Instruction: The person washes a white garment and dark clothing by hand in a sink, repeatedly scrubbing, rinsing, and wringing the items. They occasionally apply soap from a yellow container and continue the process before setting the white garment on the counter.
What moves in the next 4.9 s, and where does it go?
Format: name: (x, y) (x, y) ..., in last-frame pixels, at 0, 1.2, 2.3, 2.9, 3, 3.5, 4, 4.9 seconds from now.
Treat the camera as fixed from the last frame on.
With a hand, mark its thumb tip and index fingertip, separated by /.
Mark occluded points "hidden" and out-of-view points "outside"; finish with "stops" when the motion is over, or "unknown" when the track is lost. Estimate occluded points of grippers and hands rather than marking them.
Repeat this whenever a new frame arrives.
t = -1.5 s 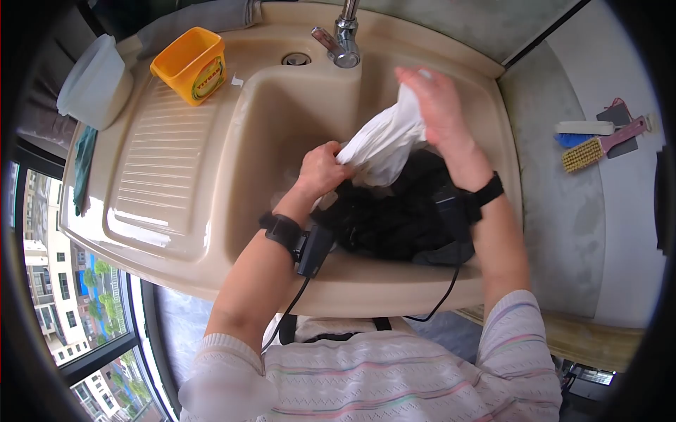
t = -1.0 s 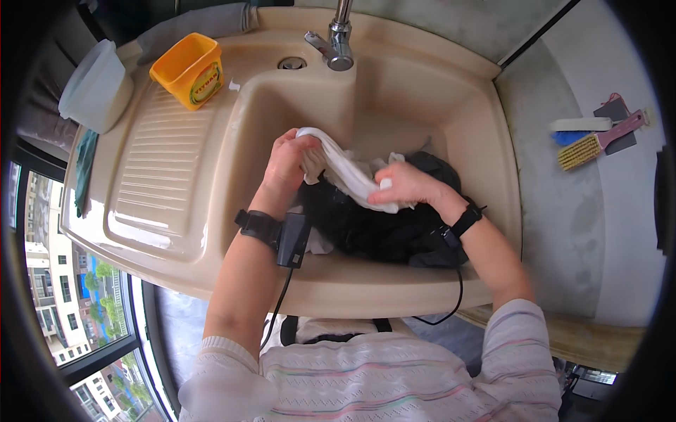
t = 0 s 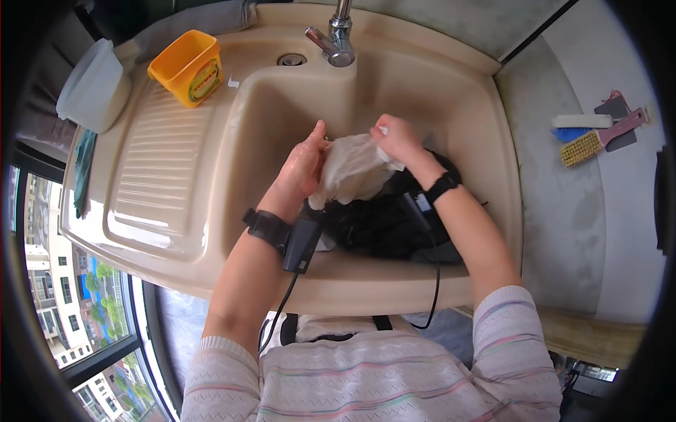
white garment: (354, 169) (374, 155) (351, 179) (367, 165) (361, 164) (366, 155) (305, 140) (239, 156)
left hand: (322, 124)/(340, 142) (351, 177)/(346, 164) (321, 137)/(337, 132) (351, 144)/(353, 151) (338, 133)/(338, 145) (341, 139)/(340, 139) (279, 132)/(281, 115) (199, 134)/(211, 114)
right hand: (372, 132)/(376, 128) (403, 117)/(399, 115) (318, 123)/(327, 130) (402, 87)/(406, 109) (404, 94)/(410, 114) (406, 138)/(409, 141) (315, 96)/(318, 100) (161, 97)/(183, 84)

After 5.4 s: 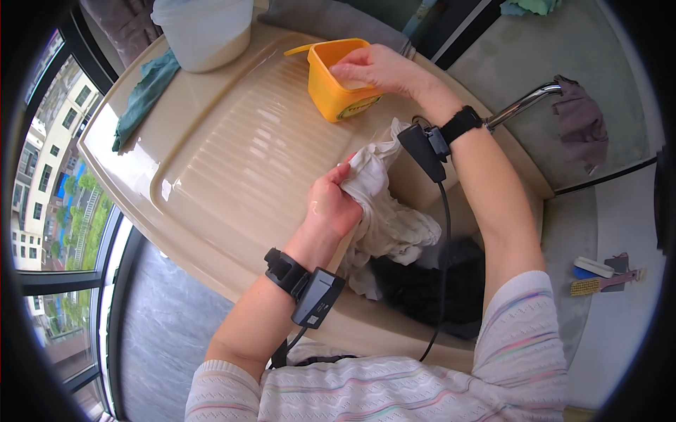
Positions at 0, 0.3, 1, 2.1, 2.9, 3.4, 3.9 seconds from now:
white garment: (380, 209) (381, 207) (377, 217) (442, 249) (440, 258) (462, 252) (443, 264)
left hand: (347, 166)/(365, 152) (346, 166)/(365, 153) (340, 159)/(364, 156) (439, 196)/(448, 208) (433, 213)/(445, 223) (430, 215)/(448, 224) (446, 218)/(457, 223)
right hand: (332, 74)/(340, 80) (403, 76)/(391, 91) (367, 188)/(373, 154) (478, 226)/(467, 232) (449, 214)/(445, 225) (447, 221)/(445, 231) (454, 214)/(451, 224)

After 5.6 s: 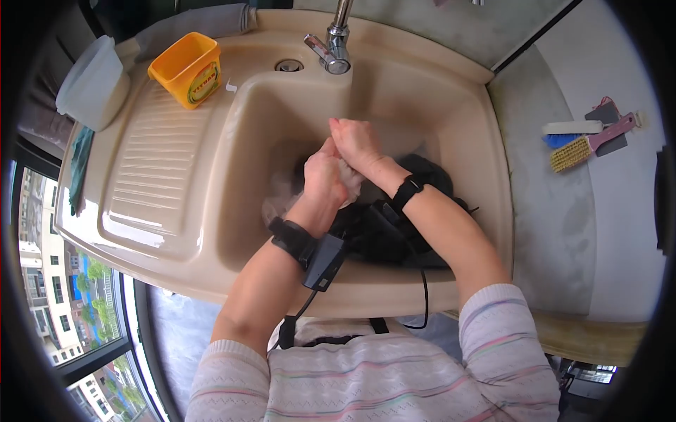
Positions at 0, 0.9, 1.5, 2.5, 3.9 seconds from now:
white garment: (351, 181) (395, 154) (372, 168) (340, 205) (397, 165)
left hand: (327, 137)/(341, 136) (375, 178)/(360, 172) (346, 147)/(347, 134) (329, 139)/(342, 148) (363, 179)/(343, 171)
right hand: (323, 124)/(332, 138) (444, 121)/(447, 125) (399, 151)/(398, 144) (327, 148)/(336, 157) (472, 91)/(461, 97)

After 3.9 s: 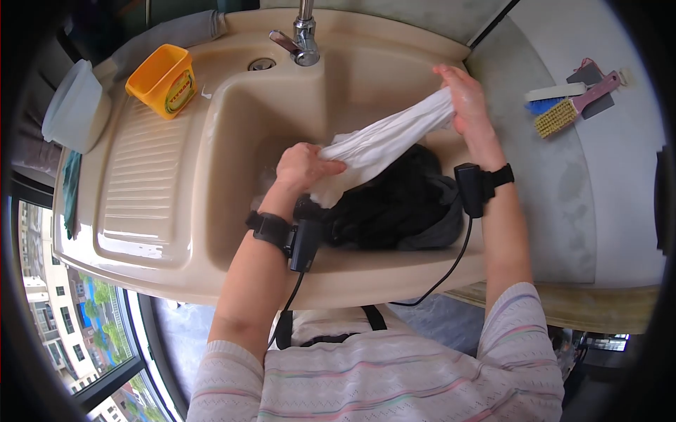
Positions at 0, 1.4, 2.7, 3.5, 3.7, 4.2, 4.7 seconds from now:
white garment: (375, 148) (334, 175) (327, 177) (329, 166) (330, 170) (330, 176) (321, 145)
left hand: (343, 166)/(323, 161) (305, 133)/(317, 136) (310, 157)/(298, 154) (296, 152)/(294, 152) (301, 164)/(300, 158) (308, 149)/(314, 151) (288, 122)/(284, 116)
right hand: (443, 65)/(433, 72) (296, 126)/(304, 134) (329, 153)/(335, 151) (355, 127)/(361, 127) (346, 145)/(349, 142) (308, 138)/(314, 145) (348, 110)/(349, 122)

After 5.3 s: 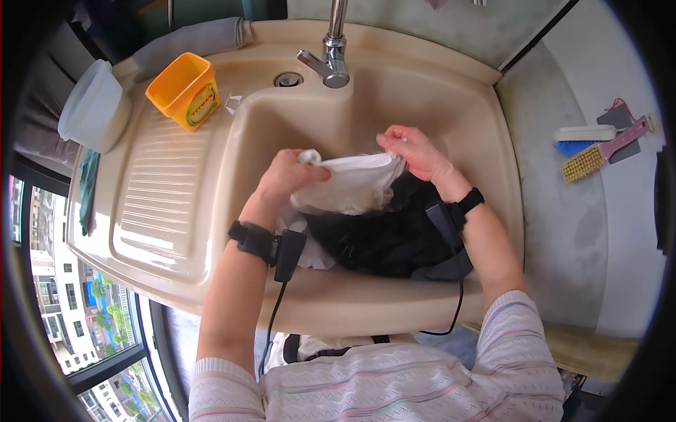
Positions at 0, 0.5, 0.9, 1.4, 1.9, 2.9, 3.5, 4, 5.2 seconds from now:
white garment: (349, 184) (340, 200) (347, 197) (346, 196) (343, 193) (344, 182) (315, 184) (346, 177) (371, 177)
left hand: (327, 177)/(318, 165) (294, 150)/(305, 157) (303, 162)/(313, 160) (304, 161)/(316, 160) (310, 147)/(315, 155) (304, 160)/(286, 152) (310, 169)/(319, 169) (297, 166)/(290, 162) (350, 200)/(339, 180)
right hand: (381, 140)/(387, 147) (305, 174)/(308, 171) (296, 165)/(307, 175) (296, 163)/(308, 171) (356, 137)/(368, 145) (369, 168)/(369, 159) (302, 174)/(299, 173) (380, 150)/(386, 150) (390, 148)/(371, 133)

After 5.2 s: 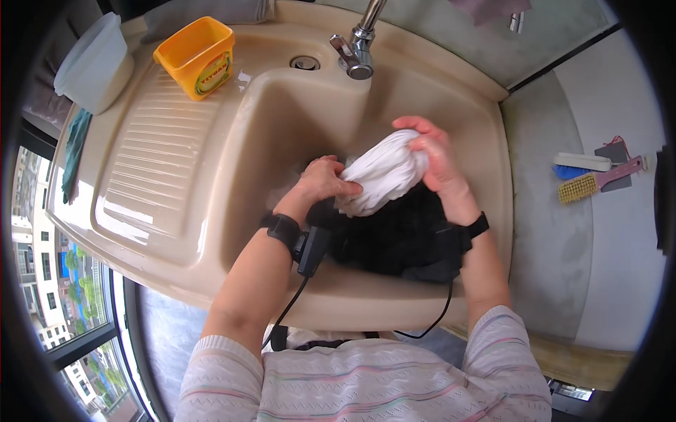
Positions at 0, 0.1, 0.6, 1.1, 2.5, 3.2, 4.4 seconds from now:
white garment: (382, 172) (384, 178) (357, 184) (345, 195) (337, 189) (358, 183) (334, 181)
left hand: (356, 192)/(344, 171) (350, 176)/(346, 168) (343, 149)/(349, 151) (328, 153)/(337, 155) (334, 140)/(341, 150) (352, 147)/(356, 156) (322, 146)/(332, 149)
right hand: (410, 147)/(394, 129) (426, 142)/(417, 133) (361, 169)/(353, 154) (334, 148)/(340, 152) (330, 178)/(331, 160) (359, 152)/(362, 153) (319, 162)/(326, 157)

